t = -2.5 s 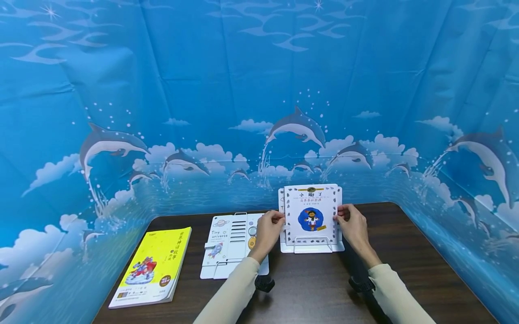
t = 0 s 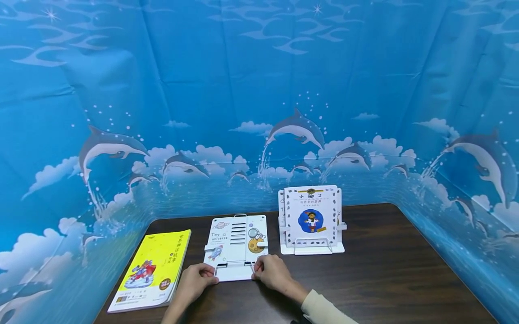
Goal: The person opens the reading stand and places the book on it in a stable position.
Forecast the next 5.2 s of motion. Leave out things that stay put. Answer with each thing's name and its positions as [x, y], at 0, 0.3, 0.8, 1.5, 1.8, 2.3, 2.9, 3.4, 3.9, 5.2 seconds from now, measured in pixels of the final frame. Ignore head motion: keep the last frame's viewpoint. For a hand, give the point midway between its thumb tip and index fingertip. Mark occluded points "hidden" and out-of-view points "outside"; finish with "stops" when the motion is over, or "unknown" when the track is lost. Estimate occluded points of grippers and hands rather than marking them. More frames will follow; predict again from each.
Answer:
white reading stand with space cartoons: [237, 246] [236, 246] [237, 246] [236, 246] [237, 246] [237, 246] [235, 239] [234, 238] [233, 236] [225, 243]
left hand: [210, 278] [210, 277] [209, 278] [198, 239] [200, 238] [199, 237] [198, 230] [200, 228] [198, 227] [196, 217]
right hand: [249, 275] [249, 275] [249, 274] [261, 242] [258, 240] [253, 239] [256, 231] [259, 223] [257, 225] [238, 249]

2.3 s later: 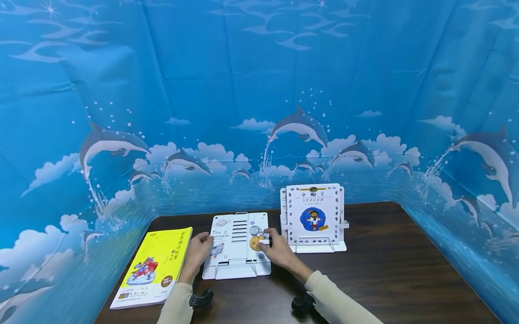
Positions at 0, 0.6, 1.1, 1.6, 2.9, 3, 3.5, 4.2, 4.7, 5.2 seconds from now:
white reading stand with space cartoons: [238, 244] [237, 238] [236, 236] [235, 235] [226, 242] [225, 242] [218, 244] stops
left hand: [201, 235] [200, 228] [201, 226] [200, 225] [197, 215] [198, 214] [203, 208] [201, 230] [213, 239] [204, 238]
right hand: [255, 238] [257, 229] [261, 221] [259, 223] [240, 248] [234, 252] [213, 261] [212, 261] [210, 258] [222, 236]

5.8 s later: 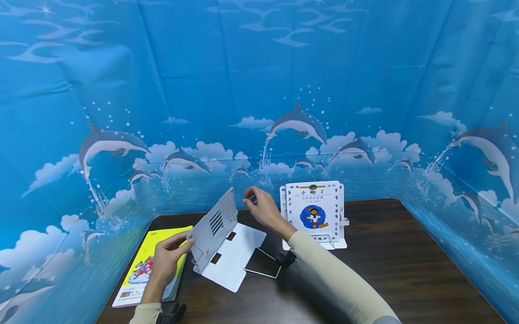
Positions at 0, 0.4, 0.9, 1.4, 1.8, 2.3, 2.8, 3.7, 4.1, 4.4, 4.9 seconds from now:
white reading stand with space cartoons: [221, 240] [226, 238] [228, 235] [237, 230] stops
left hand: [188, 235] [188, 234] [188, 225] [199, 210] stops
right hand: [237, 198] [235, 192] [242, 196] [254, 198] [258, 199] [247, 242] [237, 296] [238, 295] [234, 277] [236, 251] [243, 249]

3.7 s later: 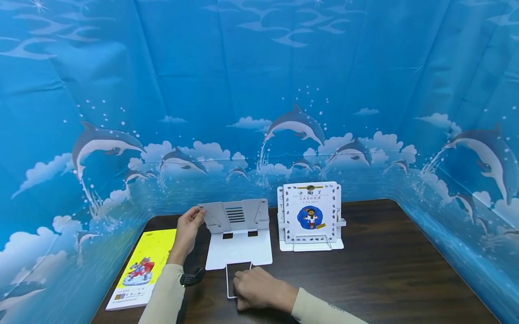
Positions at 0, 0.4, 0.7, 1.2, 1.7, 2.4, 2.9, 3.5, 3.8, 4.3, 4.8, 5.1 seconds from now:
white reading stand with space cartoons: [237, 229] [237, 229] [237, 230] [237, 230] [236, 231] [236, 232] [236, 233] [236, 233] [236, 233] [237, 237] [239, 239] [240, 242]
left hand: [200, 209] [200, 209] [200, 209] [200, 210] [199, 215] [199, 220] [199, 220] [194, 222] [194, 224] [195, 235] [210, 250] [225, 255]
right hand: [235, 297] [231, 278] [234, 252] [240, 250] [241, 249] [241, 249] [245, 242] [261, 214] [259, 216] [259, 208] [254, 196] [247, 193]

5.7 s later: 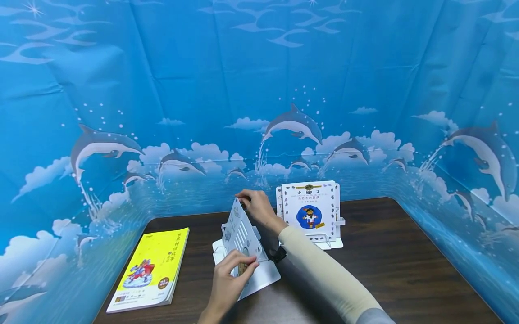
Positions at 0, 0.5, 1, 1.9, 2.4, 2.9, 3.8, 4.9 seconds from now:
white reading stand with space cartoons: [242, 245] [242, 246] [242, 246] [242, 247] [238, 243] [235, 235] [239, 224] [239, 221]
left hand: [251, 261] [236, 245] [221, 216] [225, 213] [214, 214] [204, 217] stops
right hand: [232, 197] [242, 200] [257, 232] [244, 270] [251, 258] [258, 239] [262, 214] [262, 214]

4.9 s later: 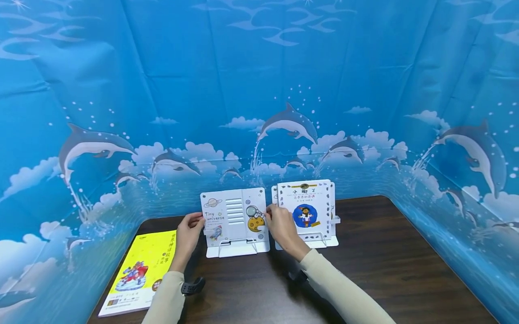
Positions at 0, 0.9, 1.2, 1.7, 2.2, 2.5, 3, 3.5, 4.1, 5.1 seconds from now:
yellow book: [144, 271] [144, 271] [146, 269] [150, 270] [156, 267] [159, 265] [165, 260] [177, 245] [207, 222] [231, 200]
left hand: [196, 216] [136, 255] [121, 272] [125, 281] [129, 272] [132, 268] [141, 261] [150, 245] [179, 231] [205, 209]
right hand: [258, 214] [202, 260] [189, 267] [179, 271] [179, 269] [182, 266] [187, 267] [198, 249] [229, 225] [251, 206]

